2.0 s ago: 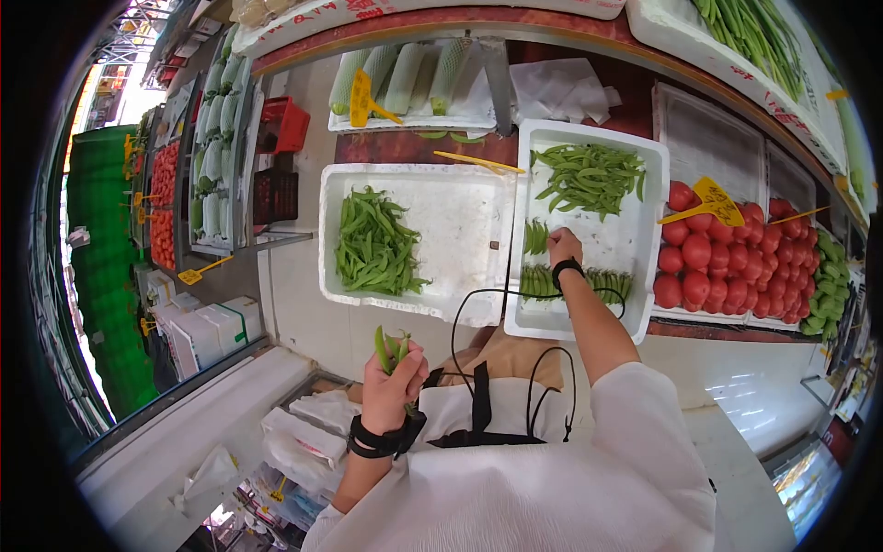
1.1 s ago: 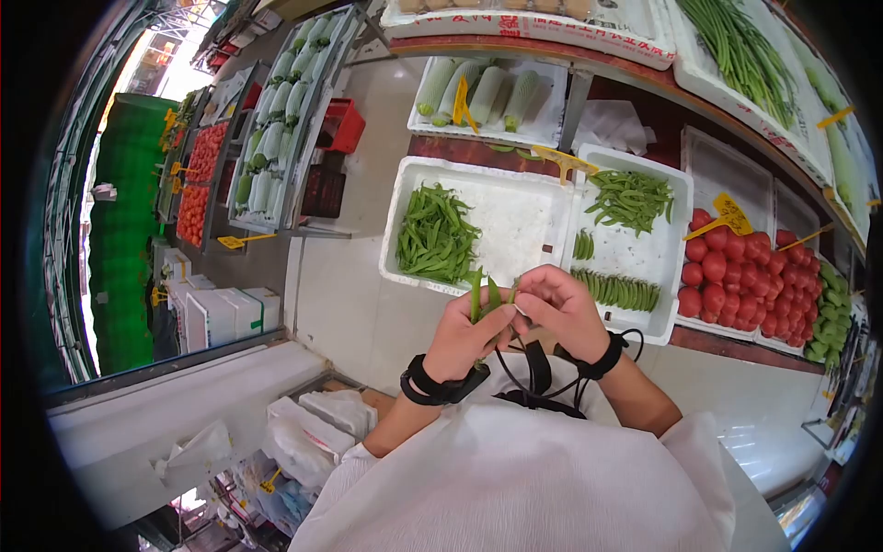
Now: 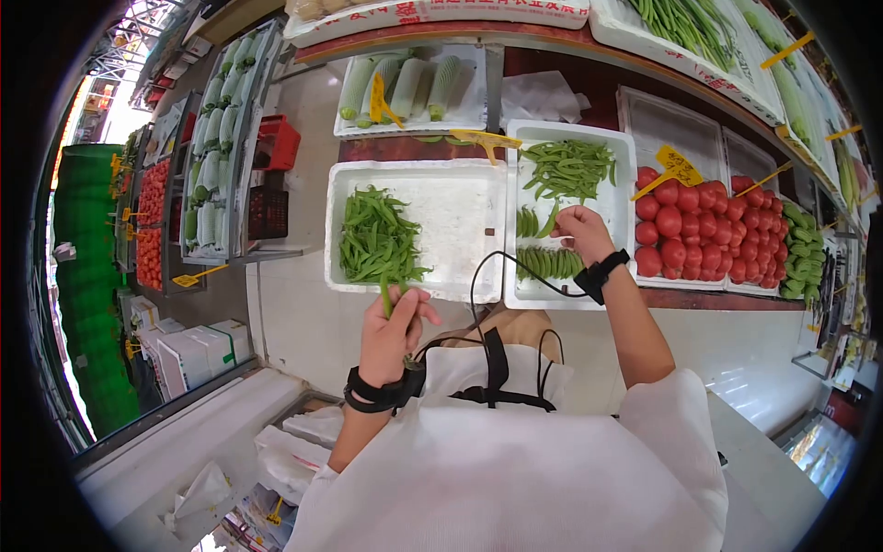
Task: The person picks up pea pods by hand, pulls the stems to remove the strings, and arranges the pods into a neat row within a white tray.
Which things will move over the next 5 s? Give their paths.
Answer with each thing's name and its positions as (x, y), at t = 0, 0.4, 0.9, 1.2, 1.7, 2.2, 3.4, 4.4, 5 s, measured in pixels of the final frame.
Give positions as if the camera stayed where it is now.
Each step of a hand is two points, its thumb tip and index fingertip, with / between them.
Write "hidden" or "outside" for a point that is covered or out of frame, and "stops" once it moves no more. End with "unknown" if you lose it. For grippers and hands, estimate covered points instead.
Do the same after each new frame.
bunch of green pea pods: (390, 299) (413, 295) (432, 289) (427, 288) (427, 288) (427, 287) (379, 303) (406, 285) (432, 285)
green pea pod: hidden hidden hidden hidden hidden hidden (414, 316) (548, 224) (547, 223)
left hand: (411, 293)/(426, 299) (436, 296)/(441, 293) (454, 292)/(457, 286) (450, 291)/(453, 286) unknown
right hand: (559, 218)/(558, 218) (546, 220)/(549, 222) (541, 220)/(542, 221) (542, 218)/(544, 220) (544, 217)/(546, 219) (545, 211)/(546, 211) (448, 343)/(441, 327) (549, 225)/(551, 226) (545, 224)/(549, 226)

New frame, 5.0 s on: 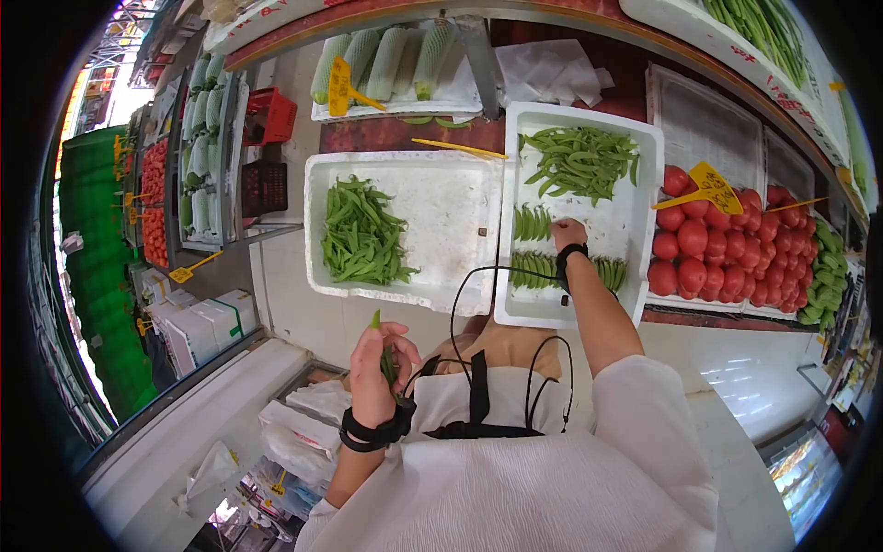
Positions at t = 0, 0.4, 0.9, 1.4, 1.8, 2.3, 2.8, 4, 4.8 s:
bunch of green pea pods: (384, 352) (387, 359) (367, 399) (346, 411) (365, 396) (364, 377) (365, 368) (359, 366) (350, 394)
green pea pod: hidden hidden (401, 367) (380, 393) (421, 392) (545, 228) (531, 222) (532, 222) (544, 239)
left hand: (372, 330)/(404, 331) (380, 343)/(404, 340) (385, 392)/(405, 381) (344, 385)/(365, 384) (383, 390)/(396, 381) (341, 340)/(383, 344) (341, 333)/(381, 336) (335, 332)/(374, 333) (331, 414)/(393, 384)
right hand: (549, 224)/(554, 226) (551, 220)/(553, 224) (404, 384)/(400, 369) (394, 443)/(385, 442) (417, 408)/(418, 393) (540, 226)/(541, 227) (526, 219)/(528, 220) (527, 221)/(532, 222) (368, 437)/(364, 427)

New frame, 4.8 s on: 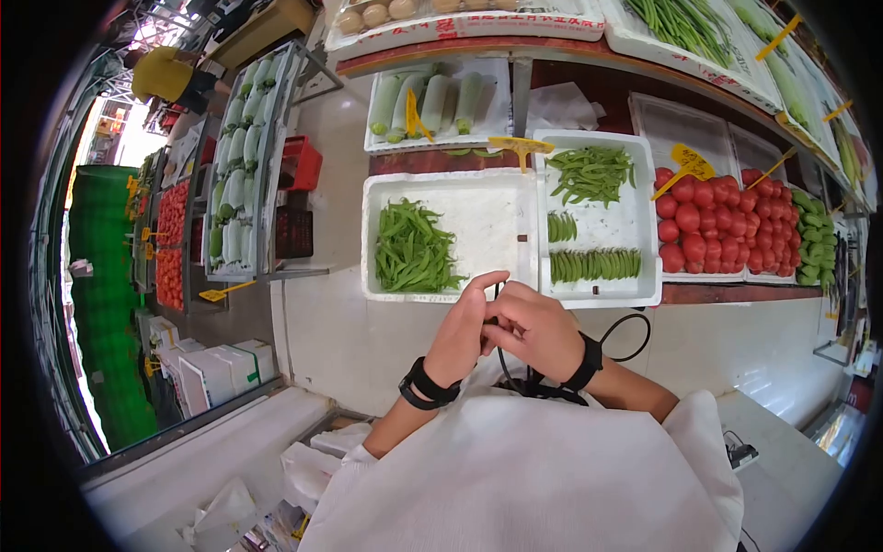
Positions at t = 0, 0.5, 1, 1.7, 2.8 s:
bunch of green pea pods: (463, 308) (463, 318) (462, 279) (488, 272) (509, 258)
green pea pod: hidden (499, 301) (511, 288) (509, 303) (580, 247)
left hand: (473, 285)/(509, 279) (473, 309)/(489, 306) (459, 292)/(468, 286) (489, 281)/(492, 272) (508, 267)/(509, 263)
right hand: (490, 332)/(488, 318) (520, 297)/(519, 289) (543, 293)/(543, 284) (525, 315)/(519, 305) (584, 240)/(580, 238)

